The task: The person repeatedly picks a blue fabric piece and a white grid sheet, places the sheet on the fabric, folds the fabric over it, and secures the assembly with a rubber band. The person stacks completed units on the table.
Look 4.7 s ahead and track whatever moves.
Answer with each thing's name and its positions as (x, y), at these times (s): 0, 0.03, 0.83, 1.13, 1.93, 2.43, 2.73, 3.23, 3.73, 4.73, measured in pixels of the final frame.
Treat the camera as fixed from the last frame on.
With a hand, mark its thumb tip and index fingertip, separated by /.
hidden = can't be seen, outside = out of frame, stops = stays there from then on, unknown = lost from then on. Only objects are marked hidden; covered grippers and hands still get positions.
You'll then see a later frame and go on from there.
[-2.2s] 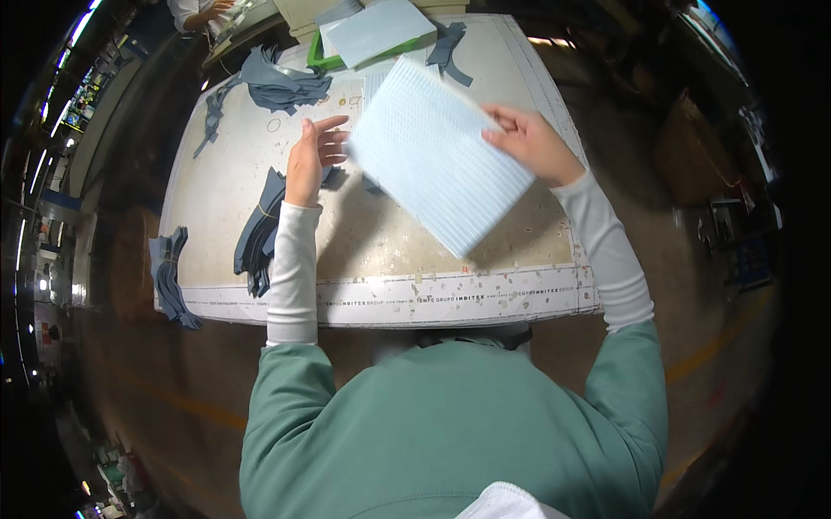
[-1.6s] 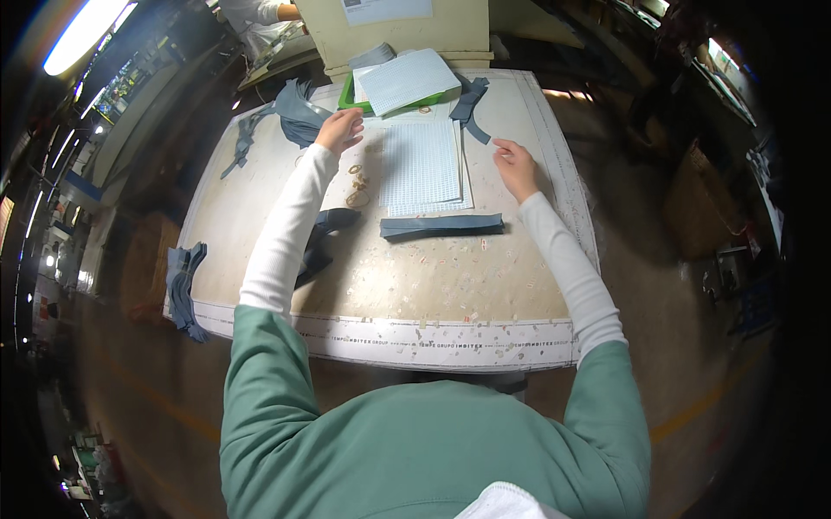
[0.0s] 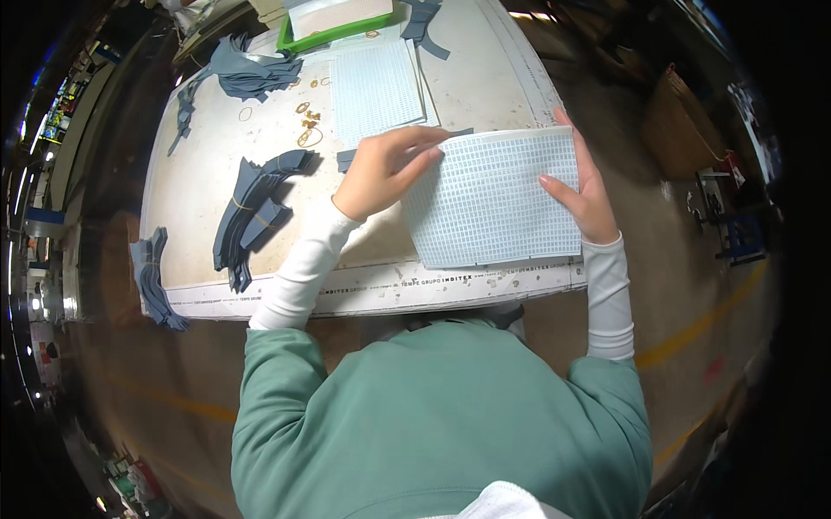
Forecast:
white and blue grid label sheet: (493, 199) (495, 201) (459, 225) (460, 230) (461, 236) (466, 239) (466, 243) (469, 248) stops
left hand: (440, 154)/(449, 133) (440, 159)/(448, 140) (424, 177)/(429, 176) (425, 182)/(430, 181) (429, 188)/(437, 187) (434, 190)/(441, 190) (432, 195)/(435, 198) (438, 203)/(440, 202) (450, 144)/(454, 129) (458, 148)/(455, 134)
right hand: (536, 178)/(548, 111) (541, 180)/(553, 116) (461, 170)/(457, 159) (458, 175)/(461, 168) (459, 179)/(449, 140) (457, 182)/(453, 129) (451, 191)/(427, 150) (450, 191)/(442, 133) (481, 129)/(482, 126) (476, 133)/(469, 122)

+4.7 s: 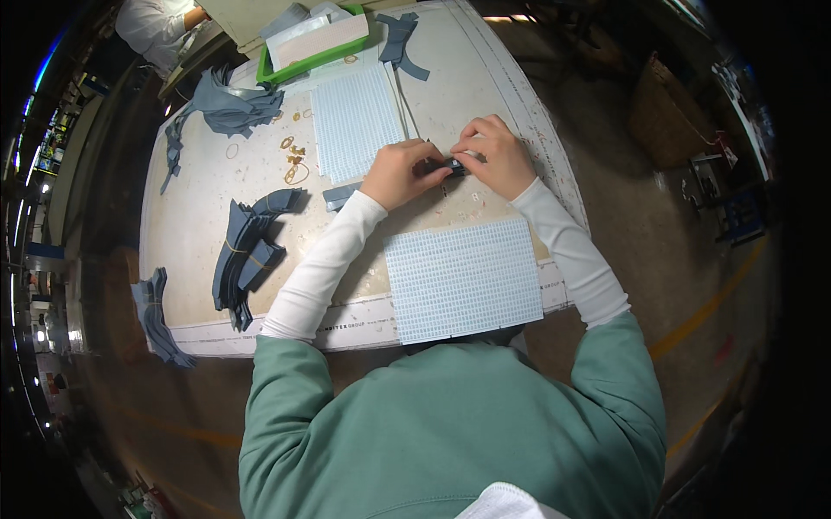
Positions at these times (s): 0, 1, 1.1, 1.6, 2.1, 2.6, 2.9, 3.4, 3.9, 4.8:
bunch of blue fabric strips: (396, 180) (395, 182) (395, 182) (396, 182) (398, 183) (397, 183) (396, 182) (397, 182) (396, 182) (427, 149)
left hand: (444, 173)/(440, 159) (445, 172)/(439, 151) (442, 167)/(438, 148) (444, 171)/(441, 158) (445, 176)/(439, 155) (441, 169)/(441, 156) (443, 168)/(441, 154) (442, 173)/(439, 156) (441, 171)/(439, 157) (389, 146)/(388, 147)
right hand: (462, 156)/(454, 145) (464, 152)/(447, 118) (463, 151)/(448, 117) (466, 153)/(446, 116) (465, 152)/(445, 111) (468, 155)/(450, 113) (464, 160)/(442, 106) (469, 157)/(448, 101) (469, 143)/(456, 104) (487, 125)/(482, 123)

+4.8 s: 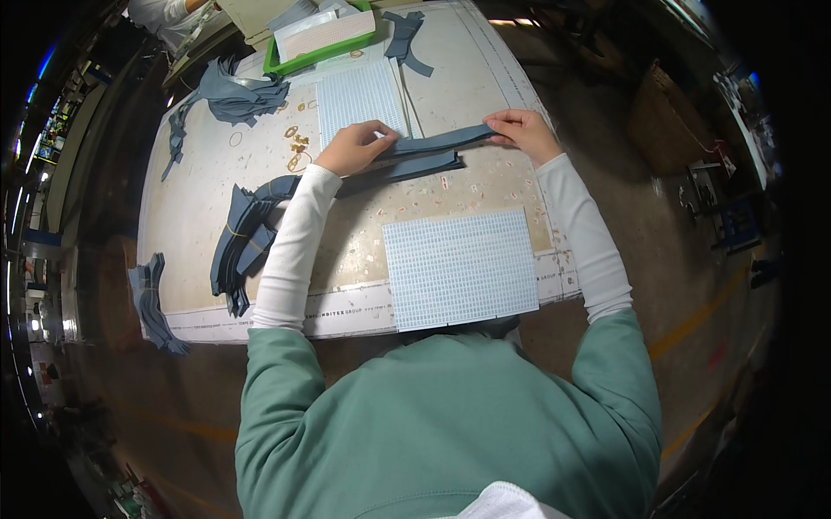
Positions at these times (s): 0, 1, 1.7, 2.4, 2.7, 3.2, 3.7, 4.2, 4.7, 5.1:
white and blue grid label sheet: (461, 269) (463, 265) (460, 247) (470, 245) (472, 250) (476, 253) (479, 262) stops
left hand: (391, 138)/(390, 139) (422, 224)/(415, 221) (410, 206)/(415, 207) (409, 203)/(415, 204) (411, 203)/(419, 203) (417, 208)/(423, 210) (411, 192)/(415, 185) (446, 170)/(443, 155) stops
right hand: (488, 122)/(483, 119) (438, 219)/(434, 212) (437, 200)/(437, 191) (449, 188)/(433, 148) (439, 201)/(418, 169) (433, 204)/(406, 168) (457, 166)/(446, 144) (456, 159)/(459, 158) (463, 163)/(463, 157) (469, 155)/(458, 130)

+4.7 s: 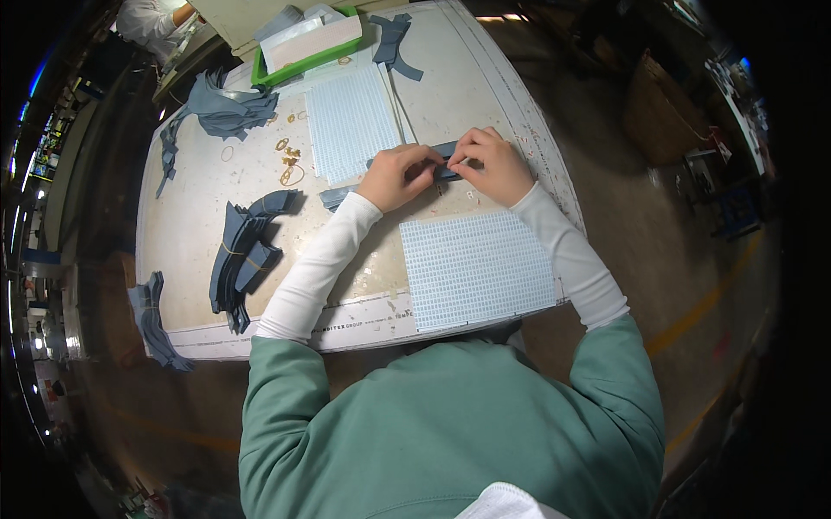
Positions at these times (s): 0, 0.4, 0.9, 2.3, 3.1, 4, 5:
bunch of blue fabric strips: (392, 183) (391, 184) (391, 185) (391, 186) (391, 187) (390, 184) (437, 142)
left hand: (438, 176)/(437, 161) (436, 177)/(433, 166) (439, 180)/(435, 167) (435, 177)/(435, 162) (440, 188)/(438, 168) (435, 174)/(433, 147) (408, 165)/(404, 145)
right hand: (457, 168)/(457, 163) (463, 160)/(451, 135) (461, 161)/(447, 127) (459, 164)/(447, 122) (456, 166)/(425, 128) (449, 150)/(443, 142) (484, 154)/(477, 128)

